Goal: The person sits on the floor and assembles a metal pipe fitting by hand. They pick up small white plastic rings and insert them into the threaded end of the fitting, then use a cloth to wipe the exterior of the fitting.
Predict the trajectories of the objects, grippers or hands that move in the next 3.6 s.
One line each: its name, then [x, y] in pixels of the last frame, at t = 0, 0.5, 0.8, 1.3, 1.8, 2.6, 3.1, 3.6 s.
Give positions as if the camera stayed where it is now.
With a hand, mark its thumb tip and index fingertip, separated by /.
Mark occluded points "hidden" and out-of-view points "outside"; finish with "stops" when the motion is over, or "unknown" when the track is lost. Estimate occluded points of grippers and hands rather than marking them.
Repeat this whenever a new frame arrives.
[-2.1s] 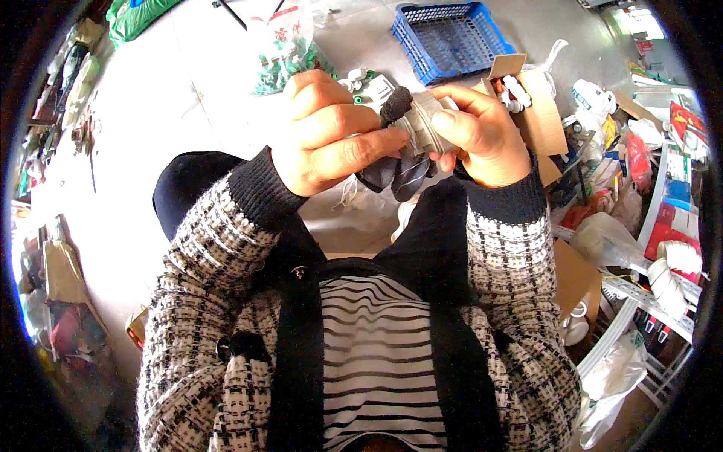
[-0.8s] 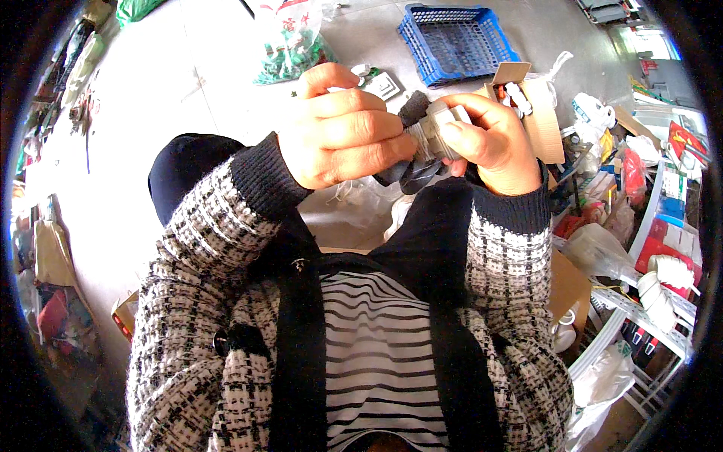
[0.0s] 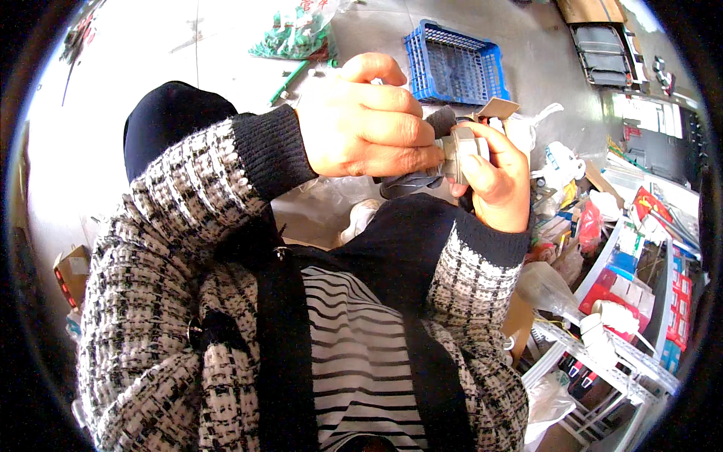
metal pipe fitting: [461, 155] [461, 153] [461, 154] [465, 155] [463, 153] [476, 130] stops
gray and yellow cloth: [412, 181] [411, 178] [410, 181] [415, 177] [416, 174] [458, 93] stops
left hand: [400, 160]/[435, 154] [397, 159]/[430, 150] [397, 159]/[430, 148] [403, 156]/[432, 147] [405, 150]/[429, 149] [436, 135]/[434, 117] [435, 136]/[428, 129] [438, 140]/[435, 137]
right hand: [464, 155]/[453, 131] [461, 156]/[453, 130] [460, 159]/[456, 133] [462, 164]/[459, 132] [460, 165]/[462, 128] [465, 152]/[493, 105] stops

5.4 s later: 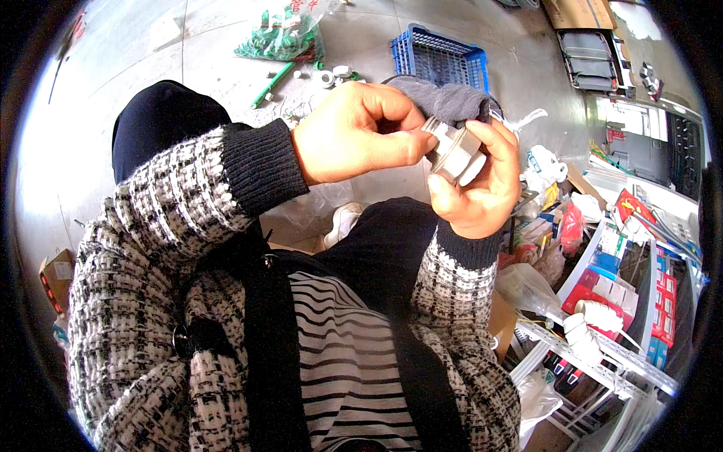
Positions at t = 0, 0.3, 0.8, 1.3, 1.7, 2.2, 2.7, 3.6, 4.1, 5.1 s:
metal pipe fitting: [454, 151] [453, 153] [453, 150] [454, 148] [456, 142] [457, 139] [452, 137] [468, 132] [461, 140] [462, 142]
gray and yellow cloth: [443, 102] [442, 102] [442, 101] [442, 100] [442, 101] [427, 100] [420, 125] [402, 153] [395, 164] [394, 173]
left hand: [422, 148]/[414, 152] [415, 143]/[412, 150] [421, 145]/[418, 149] [423, 145]/[422, 146] [414, 138]/[425, 139] [424, 158]/[425, 149] [430, 114]/[418, 141] [420, 143]/[436, 103] [411, 157]/[435, 123] [404, 161]/[433, 157]
right hand: [431, 176]/[472, 124] [429, 175]/[470, 123] [431, 172]/[474, 123] [432, 169]/[475, 122] [449, 165]/[472, 115] [473, 154]/[469, 115] [439, 169]/[459, 103] [476, 148]/[458, 119] [466, 159]/[452, 123] [465, 153]/[448, 124]

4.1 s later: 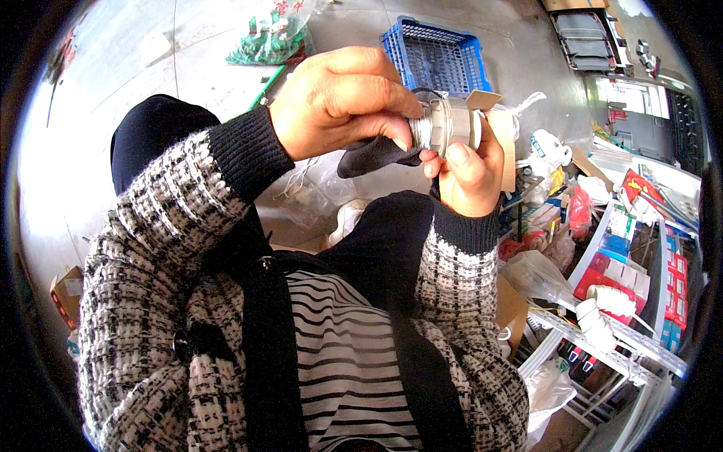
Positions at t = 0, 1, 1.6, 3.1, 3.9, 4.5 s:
metal pipe fitting: [446, 125] [447, 127] [447, 116] [458, 117] stops
gray and yellow cloth: [382, 156] [382, 165] [399, 151] [396, 154] [393, 164] [395, 158]
left hand: [396, 146]/[415, 110] [389, 151]/[416, 145] [407, 151]/[398, 121] [406, 118]/[401, 106] [413, 117]/[416, 115] [407, 107]/[412, 99]
right hand: [452, 144]/[438, 110] [451, 138]/[434, 111] [469, 124]/[440, 108] [438, 142]/[465, 97] [433, 143]/[459, 102] [433, 145]/[470, 102]

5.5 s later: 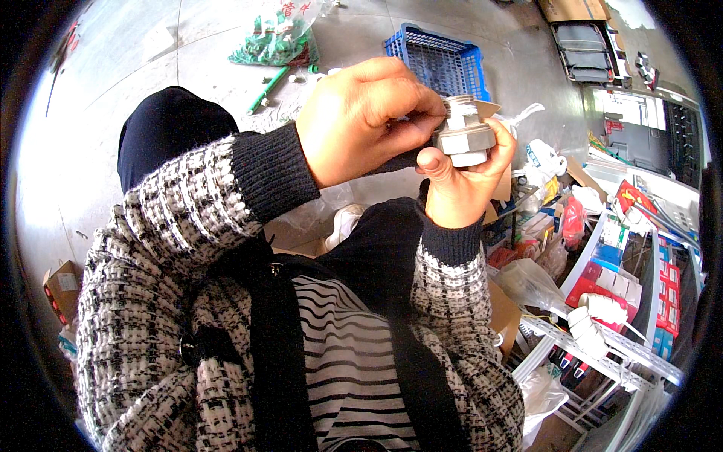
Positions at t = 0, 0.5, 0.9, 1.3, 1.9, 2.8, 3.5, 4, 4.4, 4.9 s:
metal pipe fitting: [464, 133] [467, 138] [467, 141] [463, 139] [462, 128] [451, 133] [450, 138] stops
gray and yellow cloth: [398, 163] [398, 163] [395, 163] [386, 168] [393, 178] [389, 178] stops
left hand: [423, 124]/[430, 112] [427, 121]/[429, 112] [425, 122]/[427, 114] [419, 117]/[424, 110] [426, 130]/[429, 115] [421, 136]/[410, 137] [418, 138]/[393, 145] [414, 129]/[388, 141] [416, 134]/[391, 146] [414, 133]/[395, 146]
right hand: [421, 162]/[483, 118] [416, 154]/[491, 120] [412, 156]/[493, 121] [411, 159]/[487, 120] [503, 153]/[446, 131] [436, 157]/[457, 104] [428, 162]/[454, 105] [423, 164]/[457, 105] [418, 165]/[455, 106] [417, 166]/[455, 106]

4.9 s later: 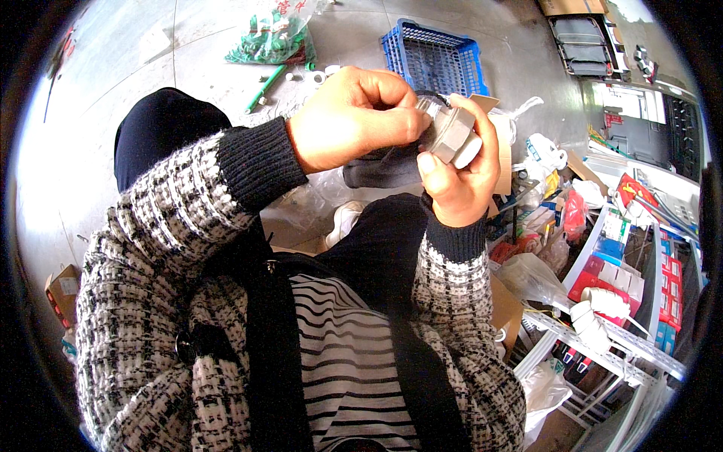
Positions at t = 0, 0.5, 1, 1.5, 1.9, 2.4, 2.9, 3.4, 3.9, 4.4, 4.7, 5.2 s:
metal pipe fitting: [450, 133] [448, 134] [455, 128] [454, 124] [459, 126] [464, 126] [467, 124] [461, 126] [463, 117] [462, 120] [481, 139] [458, 103]
gray and yellow cloth: [386, 168] [384, 165] [390, 173] [395, 180] [393, 179] [399, 168] [401, 174] [399, 178] [393, 161] [385, 162] [403, 169] [393, 152]
left hand: [416, 124]/[397, 138] [416, 110]/[409, 133] [409, 113]/[419, 128] [422, 139]/[417, 135] [429, 130]/[426, 133] [415, 72]/[402, 111] [422, 137]/[417, 123] [438, 141]/[424, 134] [400, 68]/[396, 77] [383, 76]/[383, 85] [405, 121]/[410, 100] [419, 123]/[415, 120]
right hand: [420, 157]/[457, 97] [420, 157]/[459, 96] [439, 153]/[458, 100] [469, 139]/[448, 110] [441, 157]/[465, 94] [489, 149]/[458, 119] [493, 140]/[458, 113] [474, 151]/[452, 112] [476, 130]/[448, 119] [505, 132]/[445, 118] [522, 157]/[454, 114] [475, 115]/[456, 105]

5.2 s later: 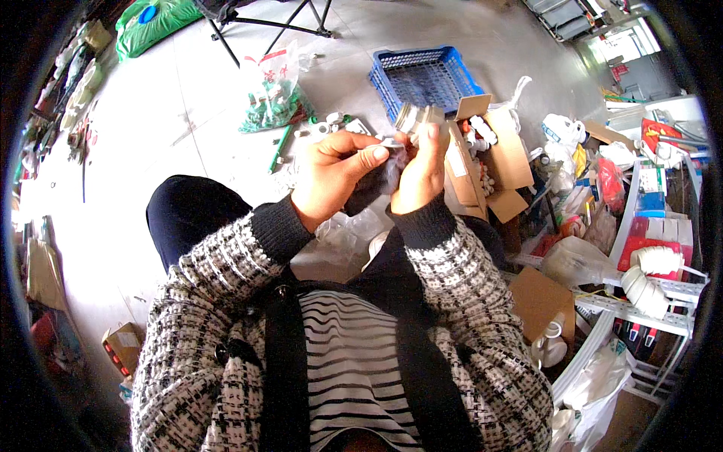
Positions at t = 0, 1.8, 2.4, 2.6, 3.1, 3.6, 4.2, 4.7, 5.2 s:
metal pipe fitting: [418, 120] [495, 126] [459, 126] [469, 137] [437, 143] [423, 152] [404, 164] [387, 180] [372, 196]
gray and yellow cloth: [376, 181] [420, 178] [389, 180] [396, 202] [360, 179] [338, 143] [357, 180] [410, 158] [342, 191]
left hand: [380, 152]/[379, 149] [266, 143]/[261, 125] [309, 84]/[315, 89] [322, 143]/[335, 169] [326, 171]/[348, 162] [382, 190]/[398, 141] [374, 111]/[389, 123] [406, 177]/[388, 121] [372, 169]/[380, 150]
right hand: [432, 125]/[421, 122] [520, 129]/[480, 122] [494, 130]/[447, 123] [502, 136]/[455, 130] [429, 169]/[438, 114] [389, 159]/[398, 121] [398, 192]/[407, 131] [422, 140]/[401, 129] [356, 210]/[377, 159]

